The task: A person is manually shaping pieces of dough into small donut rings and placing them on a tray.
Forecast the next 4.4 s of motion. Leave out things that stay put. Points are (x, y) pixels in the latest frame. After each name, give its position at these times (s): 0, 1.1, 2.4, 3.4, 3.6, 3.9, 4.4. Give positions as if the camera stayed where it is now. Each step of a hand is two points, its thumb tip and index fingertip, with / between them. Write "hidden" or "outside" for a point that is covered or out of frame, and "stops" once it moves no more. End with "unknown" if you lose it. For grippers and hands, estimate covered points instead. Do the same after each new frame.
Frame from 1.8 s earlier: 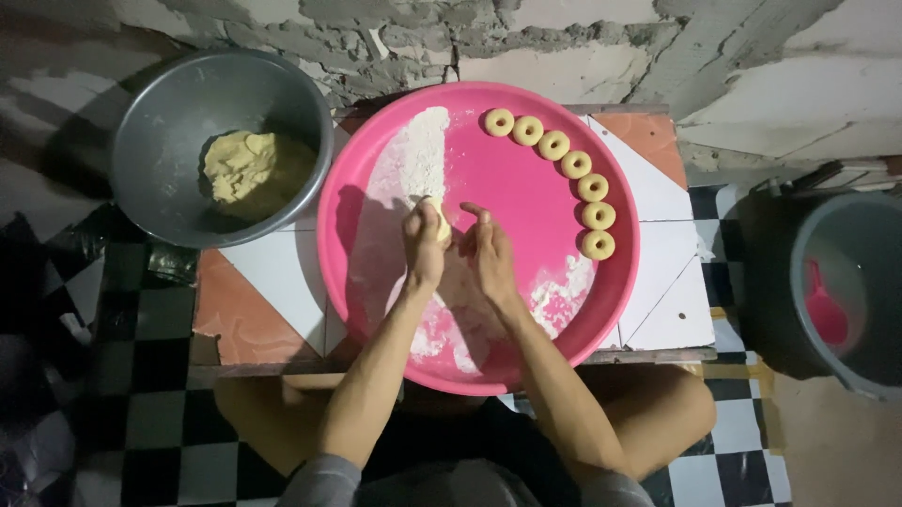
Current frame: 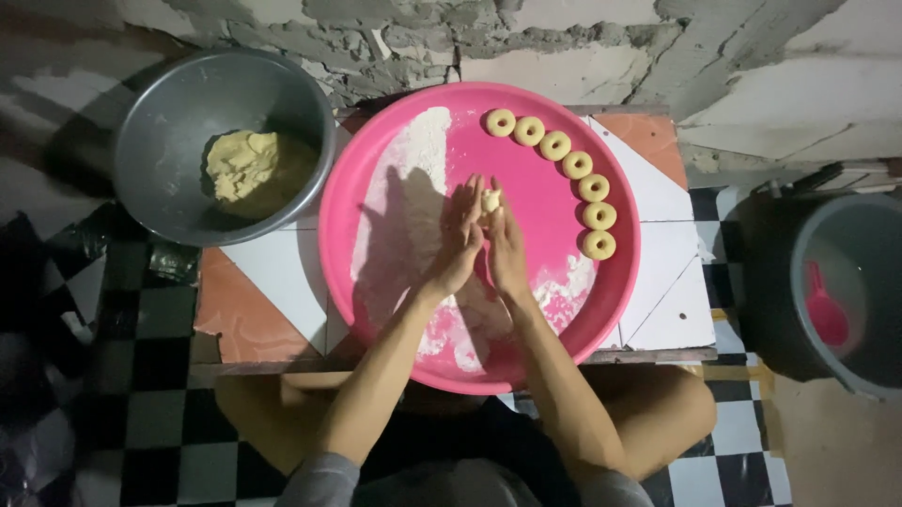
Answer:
small piece of pale yellow dough: (490, 203) (497, 217) (448, 228) (488, 216) (477, 213) (422, 206) (452, 216)
left hand: (475, 218)/(487, 178) (507, 237)/(496, 195) (438, 196)/(446, 239) (494, 222)/(503, 190) (491, 223)/(494, 203) (436, 201)/(429, 192) (447, 193)/(452, 197)
right hand: (495, 209)/(491, 182) (523, 191)/(485, 190) (475, 220)/(454, 208) (502, 204)/(480, 227) (492, 199)/(471, 233) (486, 218)/(451, 237) (486, 212)/(462, 235)

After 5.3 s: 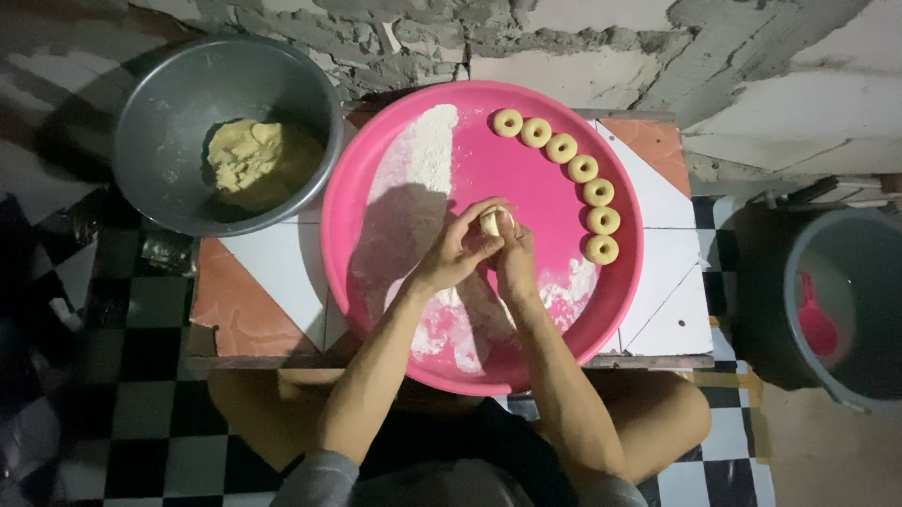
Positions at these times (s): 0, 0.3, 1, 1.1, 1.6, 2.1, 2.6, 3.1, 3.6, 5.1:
small piece of pale yellow dough: (492, 223) (478, 217) (437, 220) (444, 219) (441, 212) (489, 216) (461, 211) (466, 217) (488, 215) (477, 208)
left hand: (504, 242)/(503, 200) (492, 227)/(492, 204) (432, 189)/(449, 222) (441, 190)/(457, 206) (451, 212)/(439, 186) (503, 229)/(502, 194) (467, 212)/(469, 196) (461, 190)/(463, 227) (475, 194)/(485, 211) (479, 217)/(485, 194)
right hand: (498, 204)/(483, 230) (508, 194)/(470, 215) (491, 214)/(466, 218) (487, 213)/(465, 215) (454, 231)/(458, 206) (496, 213)/(476, 232) (489, 215)/(465, 244) (444, 235)/(465, 187) (476, 215)/(475, 201) (507, 191)/(478, 181)

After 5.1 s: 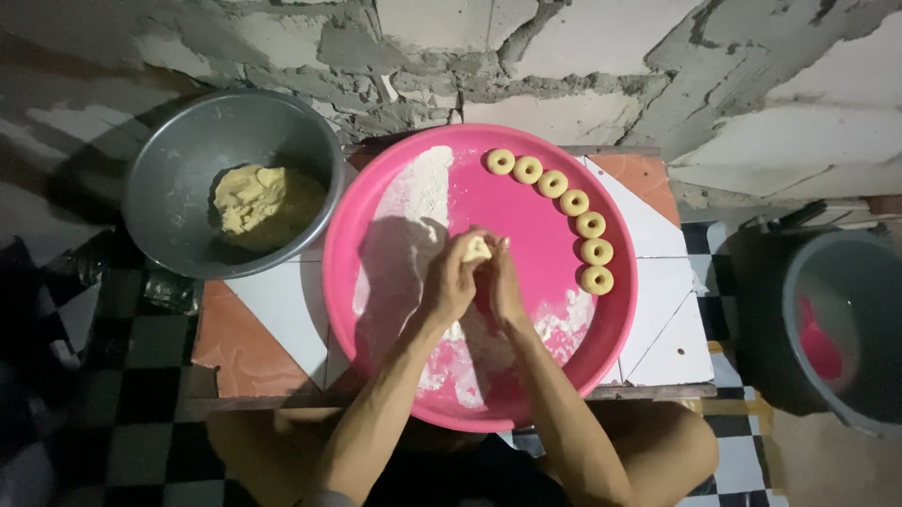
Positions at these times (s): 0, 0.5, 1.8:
left hand: (479, 258)/(484, 237) (465, 251)/(469, 265) (478, 260)/(478, 239)
right hand: (505, 235)/(477, 225) (480, 258)/(459, 238) (500, 247)/(491, 235)

